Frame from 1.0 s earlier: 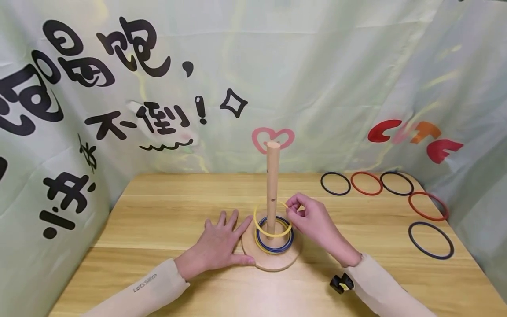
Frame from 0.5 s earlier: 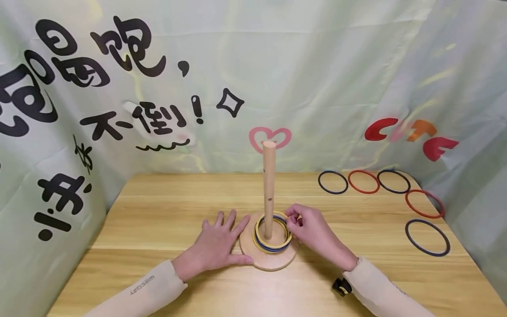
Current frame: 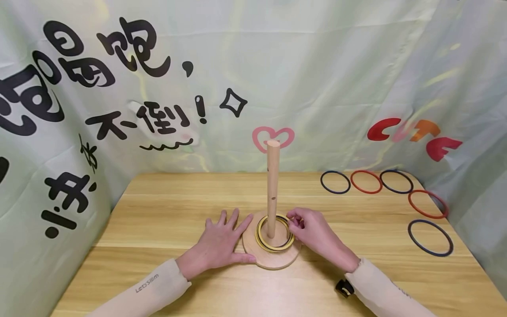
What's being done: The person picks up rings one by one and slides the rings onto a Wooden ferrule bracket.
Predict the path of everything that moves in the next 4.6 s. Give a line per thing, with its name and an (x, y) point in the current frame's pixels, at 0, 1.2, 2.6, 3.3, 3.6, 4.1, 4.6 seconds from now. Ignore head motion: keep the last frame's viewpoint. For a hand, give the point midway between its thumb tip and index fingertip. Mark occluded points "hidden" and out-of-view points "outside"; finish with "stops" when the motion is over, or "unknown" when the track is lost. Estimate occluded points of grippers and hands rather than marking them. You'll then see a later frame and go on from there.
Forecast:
blue plastic ring: (430, 239) (430, 239) (346, 235) (306, 219) (299, 175) (277, 163) (275, 202)
right hand: (293, 223) (417, 236) (364, 239) (334, 210) (332, 168) (304, 155) (296, 194)

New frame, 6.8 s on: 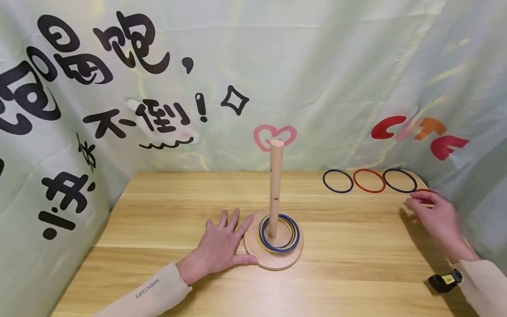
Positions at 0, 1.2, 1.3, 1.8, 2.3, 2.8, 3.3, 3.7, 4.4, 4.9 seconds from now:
red plastic ring: (429, 202) (402, 209) (395, 211) (359, 232) (336, 231) (315, 188) (289, 165) (288, 165) (274, 188) (280, 212)
right hand: (412, 199) (406, 218) (399, 219) (373, 223) (356, 212) (343, 168) (318, 154) (309, 158) (297, 181) (300, 206)

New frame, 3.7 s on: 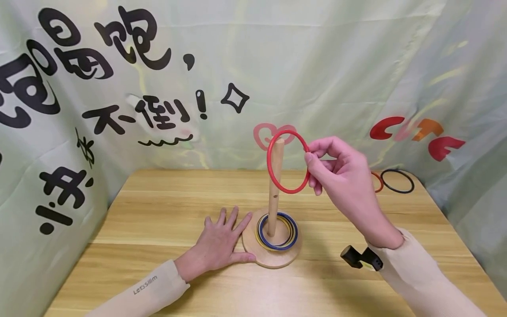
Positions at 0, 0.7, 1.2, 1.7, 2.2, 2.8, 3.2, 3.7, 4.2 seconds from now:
red plastic ring: (289, 161) (273, 185) (279, 210) (278, 227) (277, 231) stops
right hand: (309, 155) (296, 179) (298, 204) (298, 221) (297, 225) (302, 220) (317, 213) (337, 191) (337, 192)

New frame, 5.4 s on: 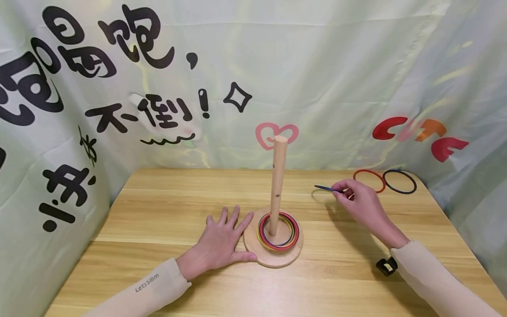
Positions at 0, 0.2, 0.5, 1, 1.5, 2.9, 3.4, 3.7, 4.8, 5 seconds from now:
blue plastic ring: (330, 189) (330, 193) (327, 206) (322, 200) (317, 168) (282, 177) (280, 197) (281, 209) (279, 229) (279, 228)
right hand: (338, 192) (338, 193) (338, 193) (338, 186) (336, 157) (302, 166) (298, 186) (298, 199) (297, 220) (296, 220)

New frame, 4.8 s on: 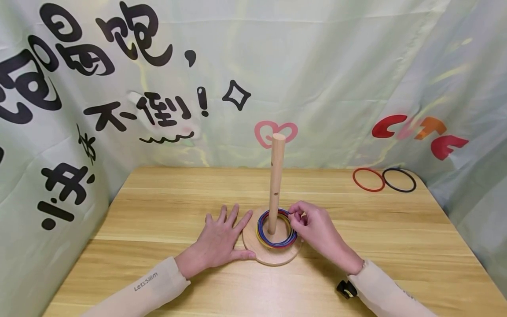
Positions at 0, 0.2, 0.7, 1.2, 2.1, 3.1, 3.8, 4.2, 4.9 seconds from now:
red plastic ring: (368, 180) (368, 180) (368, 180) (368, 180) (368, 180) (355, 186) (330, 217) (323, 219) (301, 161)
right hand: (296, 218) (295, 218) (302, 216) (328, 203) (371, 184) (358, 192) (345, 208) (340, 207) (325, 151)

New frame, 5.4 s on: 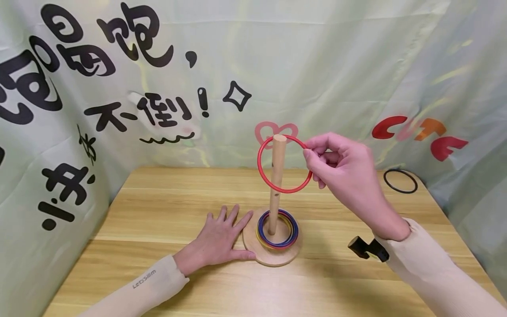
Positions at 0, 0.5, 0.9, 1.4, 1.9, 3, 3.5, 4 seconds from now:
red plastic ring: (285, 164) (280, 187) (277, 205) (279, 218) (279, 225) stops
right hand: (308, 154) (301, 178) (296, 198) (297, 212) (298, 218) (315, 210) (365, 198) (393, 187)

